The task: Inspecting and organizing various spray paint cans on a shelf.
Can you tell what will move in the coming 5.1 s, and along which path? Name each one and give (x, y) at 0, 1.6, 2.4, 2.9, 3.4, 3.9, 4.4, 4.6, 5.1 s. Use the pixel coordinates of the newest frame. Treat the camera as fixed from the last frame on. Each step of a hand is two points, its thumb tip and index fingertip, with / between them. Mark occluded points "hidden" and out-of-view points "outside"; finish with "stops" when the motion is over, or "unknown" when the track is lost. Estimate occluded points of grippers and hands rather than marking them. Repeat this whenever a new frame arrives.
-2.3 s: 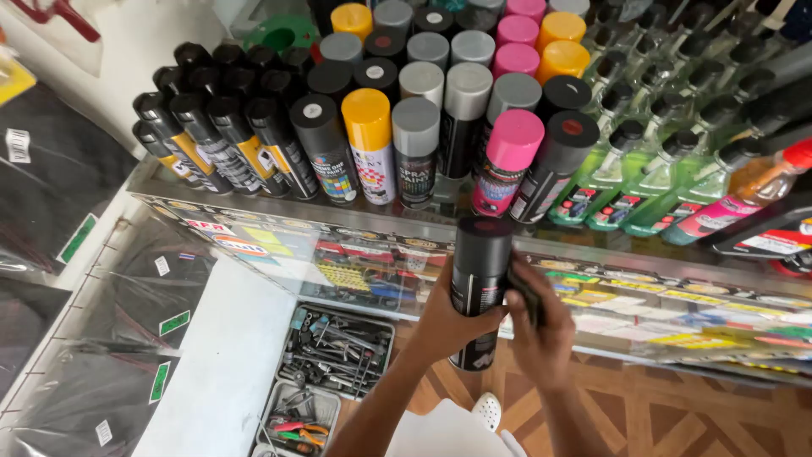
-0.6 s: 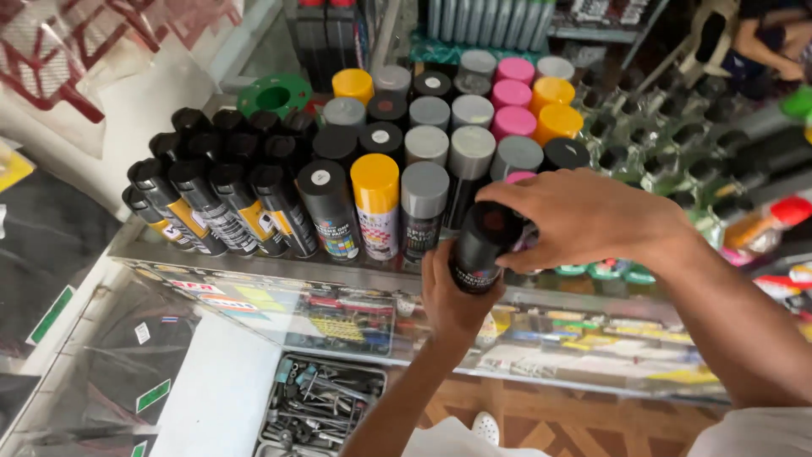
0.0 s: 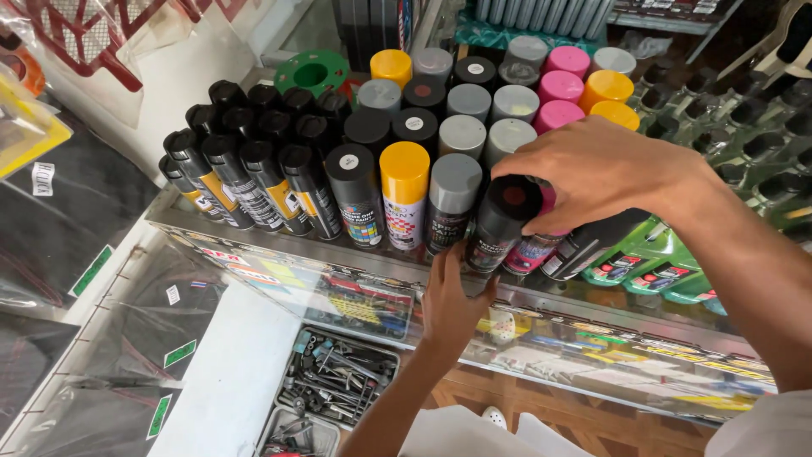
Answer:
black spray paint can with silver cap: (507, 140) (515, 144) (543, 87) (634, 144) (460, 280) (473, 302) (528, 340) (492, 312) (489, 303)
dark wiping cloth: hidden hidden (599, 21) outside (498, 356) (495, 386) (504, 390) (508, 392) (517, 396)
left hand: (493, 280)/(461, 243) (485, 286)/(479, 266) (482, 251)/(472, 222) (601, 229)/(538, 130) (477, 333)/(458, 284) (479, 351)/(461, 307) (511, 383)/(506, 314) (484, 359)/(474, 303) (483, 337)/(472, 303)
right hand: (549, 230)/(515, 194) (544, 165)/(502, 122) (618, 87)/(575, 21) (695, 150)/(719, 18) (478, 416)/(500, 331) (487, 413)/(503, 344) (509, 416)/(550, 317) outside/(503, 375) (490, 446)/(513, 354)

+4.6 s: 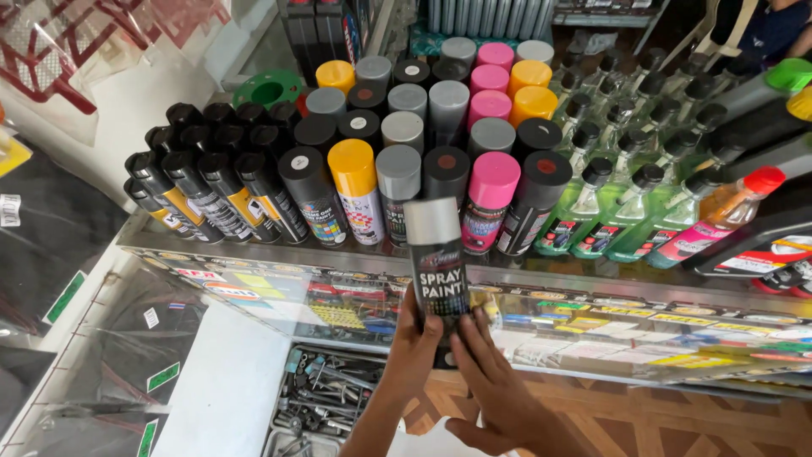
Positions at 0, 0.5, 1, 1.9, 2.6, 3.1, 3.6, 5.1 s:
black spray paint can with silver cap: (440, 279) (442, 276) (448, 287) (485, 305) (457, 295) (459, 301) (441, 308) (476, 309)
dark wiping cloth: (458, 348) (467, 352) (471, 331) (512, 286) (470, 379) (468, 375) (466, 372) (507, 251)
left hand: (436, 322)/(429, 278) (438, 307)/(431, 280) (437, 308)/(431, 289) (480, 326)/(478, 294) (451, 320)/(441, 287) (456, 323)/(449, 291) (445, 327)/(447, 303) (466, 325)/(465, 298)
right hand: (451, 414)/(454, 335) (447, 400)/(461, 315) (454, 398)/(469, 317) (479, 365)/(506, 268) (452, 406)/(472, 332) (456, 408)/(469, 336) (446, 401)/(459, 333) (478, 365)/(499, 272)

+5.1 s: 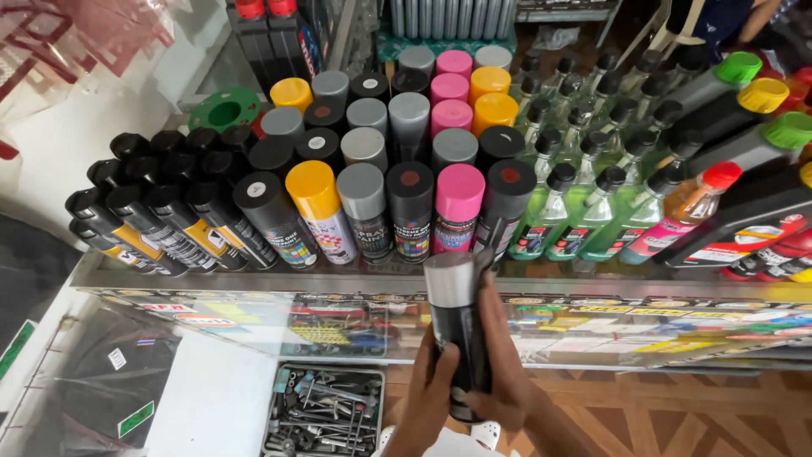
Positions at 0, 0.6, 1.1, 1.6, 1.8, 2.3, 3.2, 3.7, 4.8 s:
black spray paint can with silver cap: (458, 333) (449, 328) (448, 332) (458, 327) (456, 325) (475, 326) (437, 331) (411, 337) (364, 352)
dark wiping cloth: (483, 273) (467, 280) (470, 309) (485, 336) (480, 316) (475, 334) (467, 362) (458, 364) (434, 418)
left hand: (450, 348)/(448, 317) (434, 345)/(429, 317) (462, 360)/(437, 312) (447, 343)/(444, 311) (431, 333)/(438, 308) (466, 343)/(461, 310) (451, 343)/(436, 311) (441, 353)/(414, 331) (400, 372)/(372, 339)
right hand: (461, 397)/(477, 296) (450, 399)/(455, 306) (468, 383)/(462, 283) (465, 385)/(477, 295) (456, 381)/(472, 285) (486, 372)/(498, 280) (459, 407)/(467, 320) (447, 414)/(448, 335) (456, 409)/(430, 388)

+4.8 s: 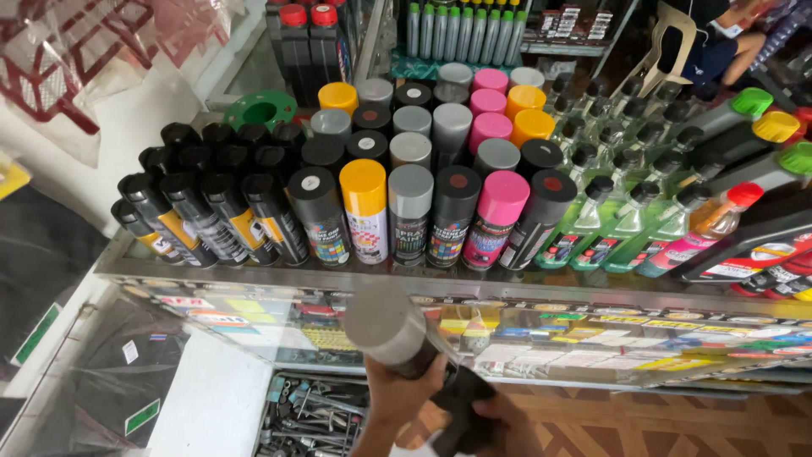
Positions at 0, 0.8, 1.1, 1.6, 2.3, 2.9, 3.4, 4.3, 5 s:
black spray paint can with silver cap: (403, 340) (469, 395) (505, 385) (558, 380) (573, 370) (493, 192) (475, 51) (466, 86) (460, 122)
dark wiping cloth: (464, 409) (500, 337) (525, 349) (604, 335) (609, 321) (638, 230) (558, 13) hidden hidden
left hand: (440, 359)/(411, 327) (483, 427)/(474, 357) (530, 419)/(511, 350) (600, 422)/(564, 356) (608, 403)/(567, 340) (527, 231)/(499, 162) (508, 66)/outside (475, 86)/(459, 23) (466, 146)/(455, 82)
right hand: (487, 399)/(459, 381) (478, 380)/(497, 317) (505, 418)/(513, 348) (602, 366)/(604, 336) (623, 355)/(614, 324) (626, 236)/(637, 205) outside (500, 71)/(466, 23) (480, 132)/(458, 104)

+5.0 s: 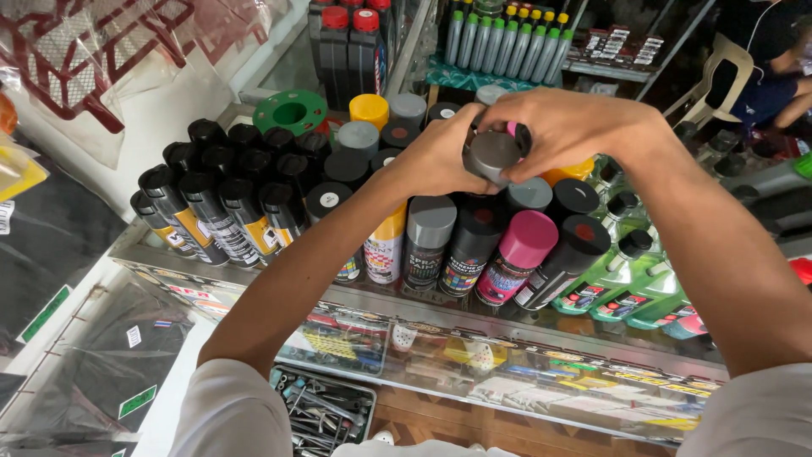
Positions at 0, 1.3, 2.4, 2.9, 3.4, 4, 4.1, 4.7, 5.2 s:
black spray paint can with silver cap: (490, 163) (479, 188) stops
white-labelled spray can with grey cap: hidden (483, 148) (496, 93) (517, 35) (350, 108) (439, 397) (437, 380) (520, 431) (553, 450)
dark wiping cloth: hidden hidden (594, 47) (693, 61) outside (469, 396) (471, 396) outside outside
left hand: (494, 190)/(489, 119) (461, 170)/(469, 127) (501, 119)/(492, 49) (557, 26)/outside (393, 194)/(385, 117) (450, 406)/(443, 354) (449, 397)/(438, 347) outside/(529, 414) outside/(565, 428)
right hand: (511, 178)/(490, 144) (507, 162)/(485, 133) (536, 78)/(498, 38) unknown

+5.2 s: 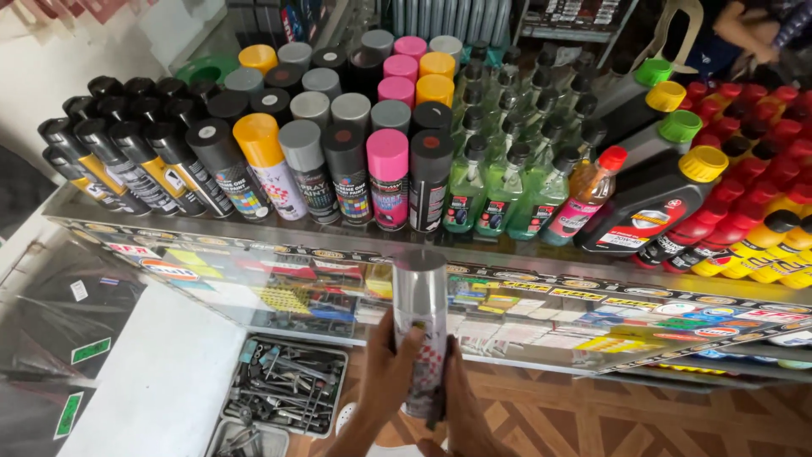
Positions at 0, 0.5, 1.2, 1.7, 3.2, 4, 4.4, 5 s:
white-labelled spray can with grey cap: (420, 333) (399, 304) (376, 307) (377, 302) (387, 289) (378, 302) (435, 250) (383, 308)
dark wiping cloth: (443, 381) (418, 369) (388, 361) (384, 355) (375, 311) (375, 359) (418, 275) (377, 325)
left hand: (423, 334)/(425, 310) (394, 298)/(404, 273) (367, 303)/(382, 279) (381, 312)/(377, 276) (373, 299)/(388, 273) (368, 300)/(380, 278) (417, 248)/(435, 226) (366, 305)/(382, 291)
right hand: (416, 433)/(445, 350) (379, 418)/(421, 345) (366, 380)/(398, 310) (359, 388)/(398, 319) (355, 361)/(373, 283) (360, 398)/(387, 323) (394, 320)/(446, 238) (349, 379)/(377, 304)

